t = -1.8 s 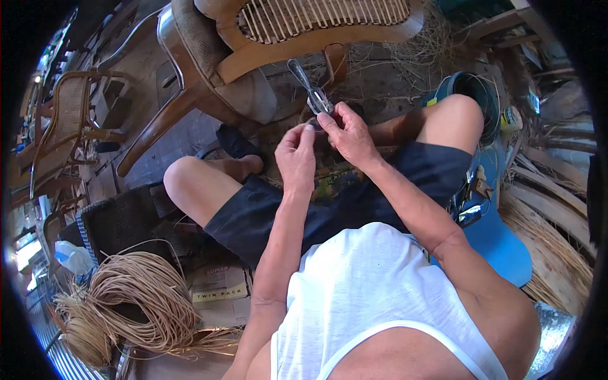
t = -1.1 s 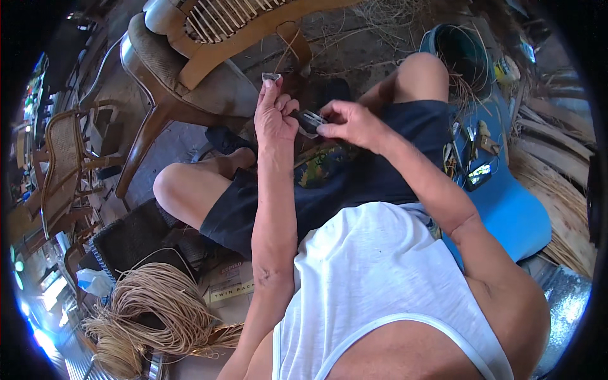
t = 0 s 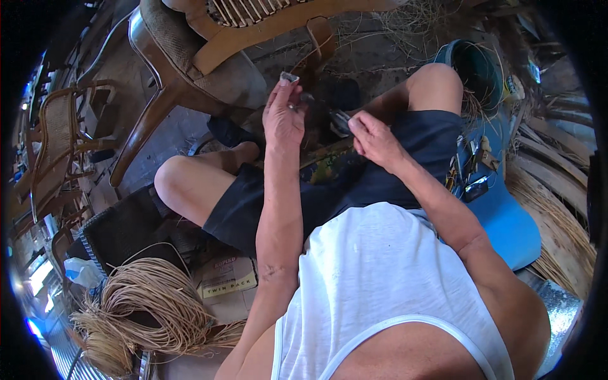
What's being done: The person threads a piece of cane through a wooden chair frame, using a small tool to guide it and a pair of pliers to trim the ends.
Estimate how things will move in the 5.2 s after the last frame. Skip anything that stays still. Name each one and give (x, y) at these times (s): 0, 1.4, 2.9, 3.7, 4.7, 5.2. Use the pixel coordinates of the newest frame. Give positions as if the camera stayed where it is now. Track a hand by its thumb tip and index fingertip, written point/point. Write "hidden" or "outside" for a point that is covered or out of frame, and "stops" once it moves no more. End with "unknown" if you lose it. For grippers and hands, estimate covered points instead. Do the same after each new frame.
dark metal cane-shaving tool: (340, 121) (342, 101) (321, 86) (344, 67) (323, 101) (308, 105)
long thin cane strip: hidden (365, 92) (358, 60) (336, 103) (323, 139) (319, 152)
left hand: (285, 81)/(287, 80) (343, 123)/(345, 124) (335, 100)/(332, 110) (309, 135)/(300, 144) (289, 194)/(284, 216) (259, 277)/(223, 232)
right hand: (349, 123)/(349, 132) (359, 104)/(360, 112) (336, 88)/(343, 102) (356, 60)/(361, 75) (336, 87)/(342, 102) (322, 97)/(335, 114)

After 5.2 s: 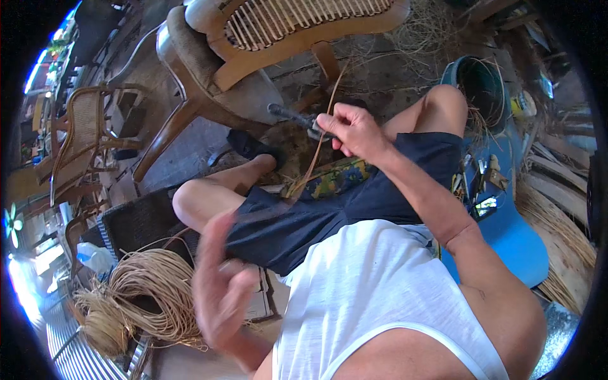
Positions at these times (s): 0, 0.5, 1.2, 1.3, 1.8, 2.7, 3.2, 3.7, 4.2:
dark metal cane-shaving tool: (310, 123) (303, 134) (366, 77) (341, 97) (313, 125) (310, 125) (394, 50) (303, 127) (314, 123)
long thin cane strip: (313, 163) (314, 149) (344, 156) (318, 172) (318, 145) (320, 137) (315, 159) (316, 158) (324, 134)
left hand: (249, 266)/(226, 225) (312, 153)/(310, 159) (212, 300)/(201, 289) (204, 278)/(183, 252) (313, 159)/(310, 179) (317, 141)/(319, 155) (222, 283)/(222, 290) (301, 148)/(303, 149) (318, 136)/(324, 153)
right hand: (322, 116)/(335, 131) (311, 130)/(324, 143) (376, 72)/(382, 87) (352, 91)/(361, 107) (327, 115)/(334, 129) (318, 119)/(330, 133) (401, 48)/(403, 63) (314, 123)/(327, 134) (322, 122)/(335, 132)

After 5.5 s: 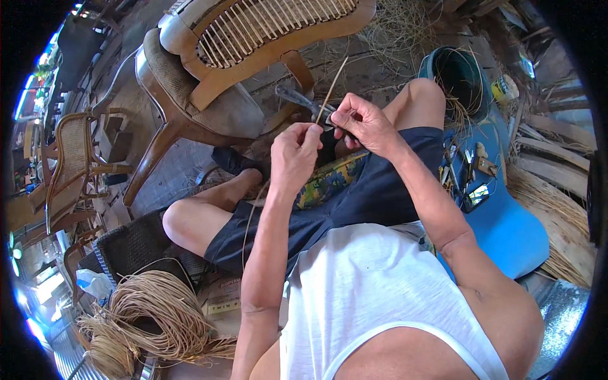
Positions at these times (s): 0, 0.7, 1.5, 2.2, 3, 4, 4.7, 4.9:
dark metal cane-shaving tool: (317, 109) (320, 117) (314, 147) (327, 145) (317, 135) (286, 147) (286, 151) (276, 160)
long thin cane strip: (319, 118) (325, 136) (306, 135) (230, 133) (336, 73) (297, 153) (287, 191) (288, 168)
left hand: (317, 127)/(319, 131) (318, 148)/(314, 157) (283, 126)/(274, 121) (27, 183)/(23, 183) unknown
right hand: (332, 115)/(338, 117) (337, 104)/(341, 115) (332, 140)/(341, 141) (337, 141)/(345, 138) (326, 128)/(333, 137) (297, 142)/(305, 151) (295, 143)/(306, 155) (286, 157)/(296, 165)

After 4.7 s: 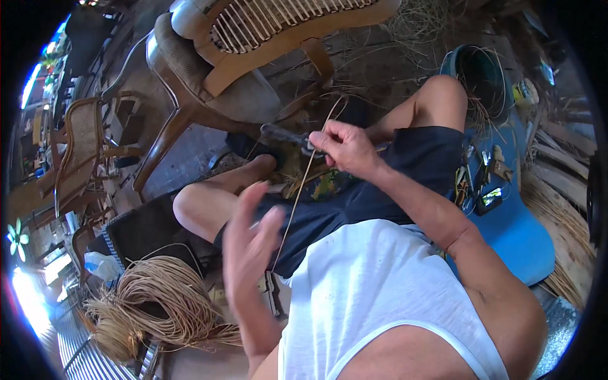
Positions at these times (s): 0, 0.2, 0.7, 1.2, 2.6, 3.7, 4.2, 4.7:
dark metal cane-shaving tool: (303, 142) (293, 150) (348, 91) (293, 144) (385, 47) (367, 56) (294, 143) (394, 54)
long thin cane strip: (302, 182) (304, 160) (318, 173) (305, 157) (313, 175) (304, 177) (304, 159) (266, 172)
left hand: (271, 214)/(260, 196) (302, 171)/(301, 181) (232, 292)/(217, 278) (298, 174)/(298, 185) (245, 285)/(244, 291) (239, 294)/(243, 299) (301, 166)/(299, 161) (238, 244)/(251, 257)
right hand: (313, 135)/(323, 147) (303, 148)/(313, 157) (360, 86)/(365, 101) (307, 132)/(317, 144) (385, 48)/(387, 62) (371, 50)/(374, 65) (302, 139)/(313, 145) (393, 52)/(391, 65)

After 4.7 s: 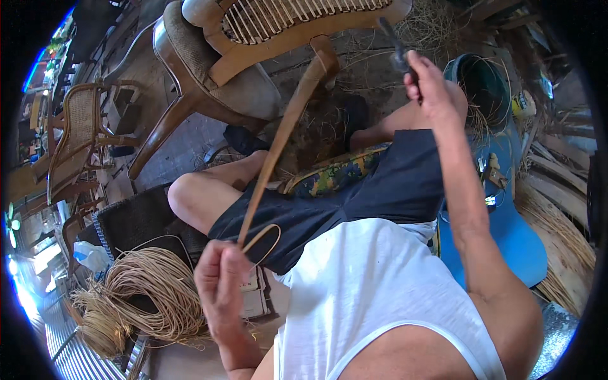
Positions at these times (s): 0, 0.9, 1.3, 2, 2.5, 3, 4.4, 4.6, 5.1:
dark metal cane-shaving tool: (401, 57) (307, 121) (307, 120) (315, 117) (445, 43) (464, 108) (476, 169) (477, 170) hidden
long thin cane strip: (271, 161) (286, 119) (298, 123) (314, 143) (134, 231) (118, 217) (169, 127) (165, 131) (331, 153)
left hand: (238, 234)/(250, 249) (292, 138)/(292, 136) (296, 137)/(306, 140) (302, 171)/(296, 182) (161, 278)/(168, 272) (150, 233)/(152, 220) (185, 159)/(183, 156) (184, 166)/(184, 165) (311, 170)/(315, 166)
right hand: (400, 55)/(397, 67) (321, 123)/(326, 131) (318, 123)/(323, 129) (328, 107)/(332, 121) (463, 34)/(460, 42) (477, 109)/(473, 116) (475, 180)/(475, 181) (477, 186)/(479, 186) (357, 154)/(350, 133)

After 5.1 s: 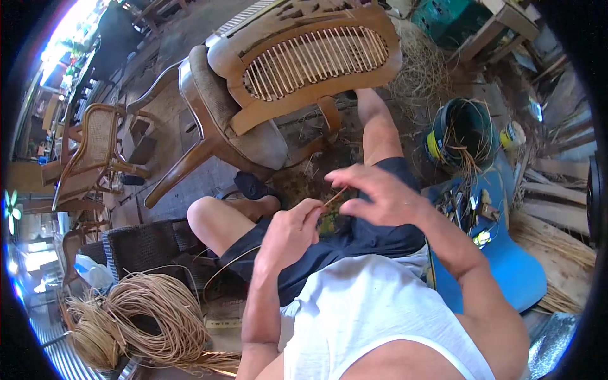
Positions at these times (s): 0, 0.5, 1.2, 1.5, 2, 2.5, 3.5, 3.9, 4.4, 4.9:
long thin cane strip: (333, 199) (262, 211) (307, 175) (303, 157) (272, 200) (284, 206) (280, 207) (316, 213) (320, 170) (337, 185)
left hand: (316, 213)/(319, 210) (238, 233)/(243, 236) (222, 250)/(227, 254) (195, 234)/(199, 236) (261, 215)/(263, 214) (233, 250)/(234, 257) (228, 261)/(230, 260) (230, 296)/(231, 299) (254, 257)/(255, 259) (297, 219)/(298, 222)
right hand: (354, 199)/(348, 182) (352, 153)/(357, 151) (441, 69)/(428, 69) (486, 51)/(478, 47) (282, 193)/(268, 179) (342, 161)/(345, 161) (348, 140)/(353, 140) (398, 130)/(400, 127) (455, 43)/(463, 37) (381, 149)/(380, 148)

